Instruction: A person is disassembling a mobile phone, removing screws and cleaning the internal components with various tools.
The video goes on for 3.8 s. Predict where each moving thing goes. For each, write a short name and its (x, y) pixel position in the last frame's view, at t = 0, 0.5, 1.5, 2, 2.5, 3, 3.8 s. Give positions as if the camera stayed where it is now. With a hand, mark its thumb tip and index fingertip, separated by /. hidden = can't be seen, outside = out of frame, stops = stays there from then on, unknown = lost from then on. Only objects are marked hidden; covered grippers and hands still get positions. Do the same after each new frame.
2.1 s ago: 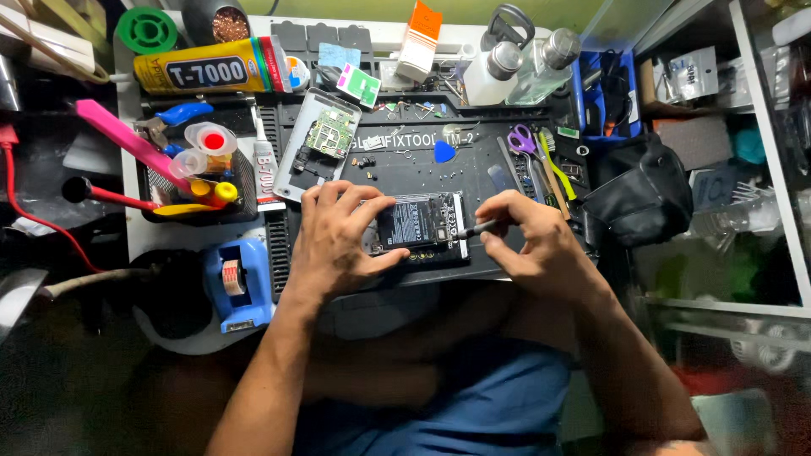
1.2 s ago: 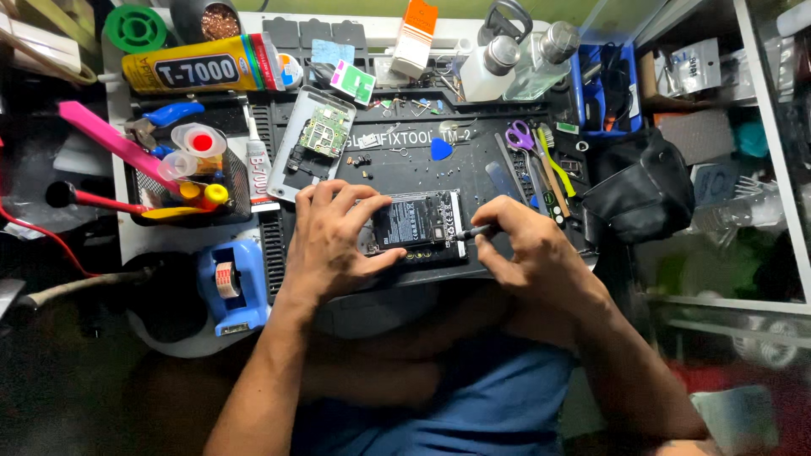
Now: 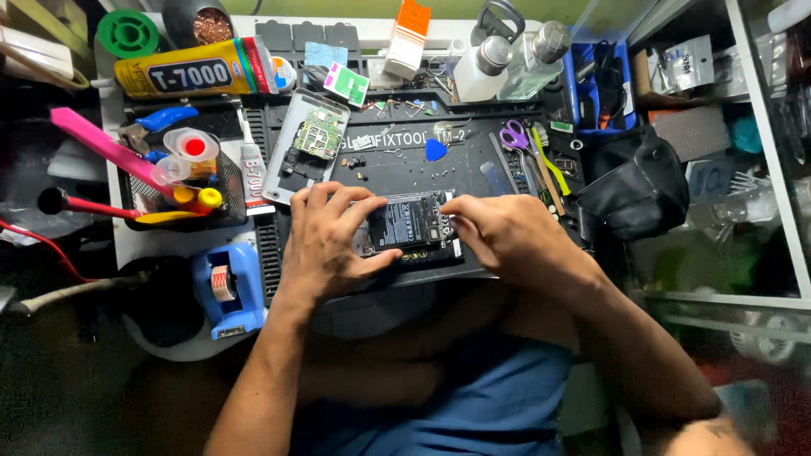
black precision screwdriver: (457, 220) (457, 227) (476, 225) (489, 208) (479, 206) (458, 212) (456, 191)
right hand: (457, 223)/(444, 213) (455, 228)/(425, 212) (472, 225)/(454, 205) (487, 215)/(485, 193) (479, 207)/(476, 190) (461, 209)/(445, 192) (452, 193)/(437, 177)

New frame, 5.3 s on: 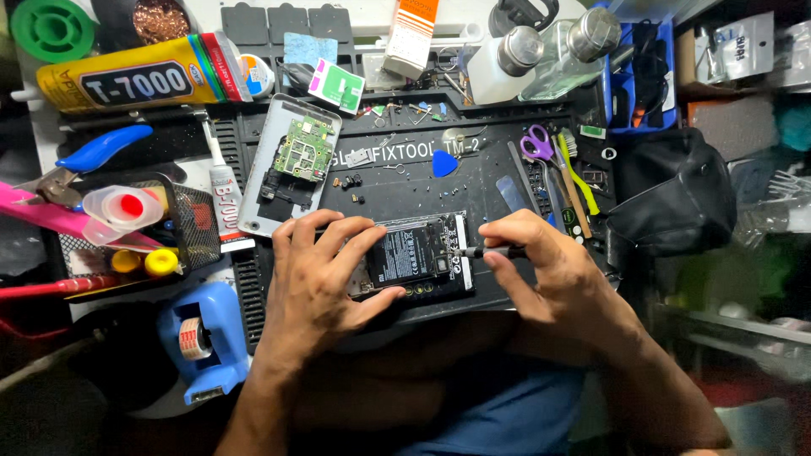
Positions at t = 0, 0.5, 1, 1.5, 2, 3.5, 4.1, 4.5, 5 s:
black precision screwdriver: (494, 251) (495, 254) (488, 267) (495, 271) (498, 267) (495, 211) (424, 205) (451, 203) (492, 199)
left hand: (397, 287)/(382, 232) (400, 291)/(373, 216) (403, 294)/(382, 227) (402, 295)/(381, 228) (401, 294)/(380, 226) (399, 296)/(374, 231) stops
right hand: (487, 258)/(479, 233) (484, 263)/(486, 237) (500, 288)/(489, 275) (499, 283)/(487, 253) (491, 275)/(492, 257) (506, 211)/(507, 211) (463, 227)/(412, 198) (448, 216)/(392, 192) (514, 212)/(490, 197)

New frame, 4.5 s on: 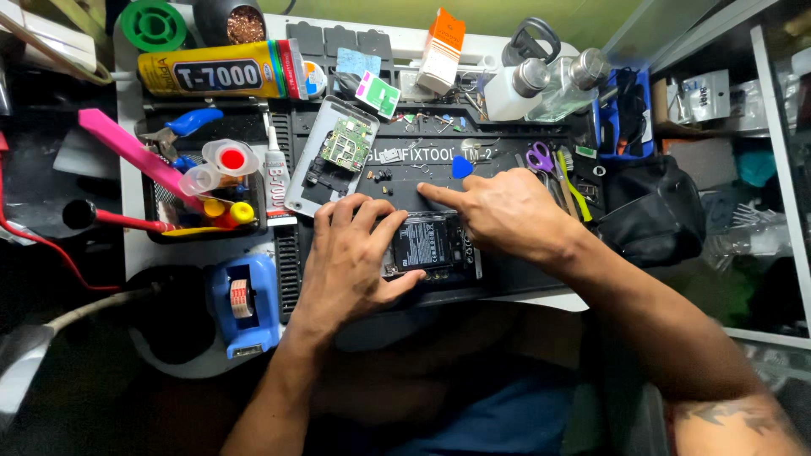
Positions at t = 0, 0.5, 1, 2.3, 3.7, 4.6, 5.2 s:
black precision screwdriver: (474, 193) (512, 187) (512, 231) (482, 223) (493, 223) (497, 220) (500, 220)
right hand: (470, 205)/(422, 184) (531, 198)/(511, 186) (515, 234)/(513, 232) (485, 216)/(478, 189) (485, 234)/(479, 214) (485, 219)/(480, 195) (494, 223)/(484, 203)

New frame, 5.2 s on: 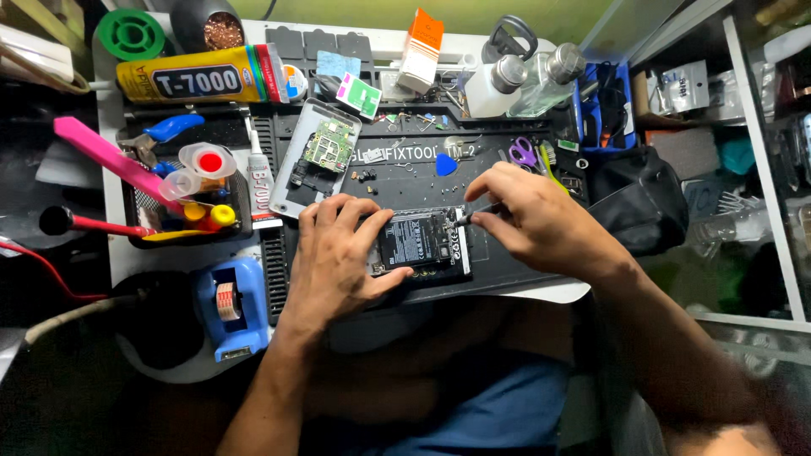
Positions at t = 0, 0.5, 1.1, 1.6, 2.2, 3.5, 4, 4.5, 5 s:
black precision screwdriver: (482, 213) (499, 211) (499, 219) (488, 215) (471, 206) (527, 183) (525, 170) (553, 208) (530, 224)
right hand: (476, 217)/(465, 197) (492, 216)/(483, 202) (513, 232)/(505, 221) (487, 223)/(478, 217) (474, 209)/(468, 209) (517, 193)/(508, 176) (515, 178)/(517, 168) (522, 201)/(526, 200) (509, 221)/(515, 225)

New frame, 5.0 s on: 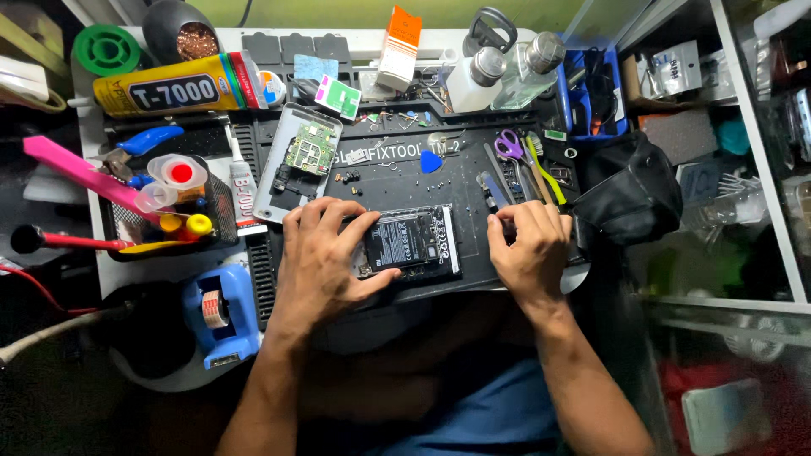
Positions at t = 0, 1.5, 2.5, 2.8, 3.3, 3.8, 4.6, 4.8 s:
curved metal tweezers: hidden hidden hidden (534, 170) (536, 182) (449, 244) (447, 261) (445, 261)
right hand: (494, 216)/(500, 220) (511, 196)/(513, 188) (504, 189)/(522, 196) (521, 191)/(530, 187) (529, 179)/(528, 172) (458, 245)/(450, 245) (460, 265)/(450, 262) (458, 263)/(450, 261)

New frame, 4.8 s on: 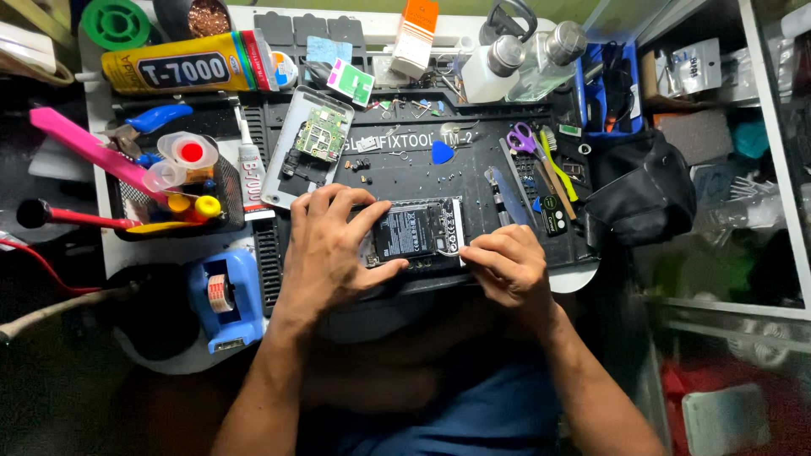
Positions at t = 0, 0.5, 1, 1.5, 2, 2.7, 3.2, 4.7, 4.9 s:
curved metal tweezers: (455, 253) (456, 253) (462, 218) (441, 201) (443, 201) (445, 199) (442, 195) stops
right hand: (468, 255)/(460, 253) (466, 255)/(460, 253) (469, 221)/(465, 215) (453, 202)/(447, 201) (455, 202)/(450, 199) (453, 201)/(448, 199) (450, 195)/(448, 193) (446, 199)/(442, 197) (443, 198)/(440, 198)

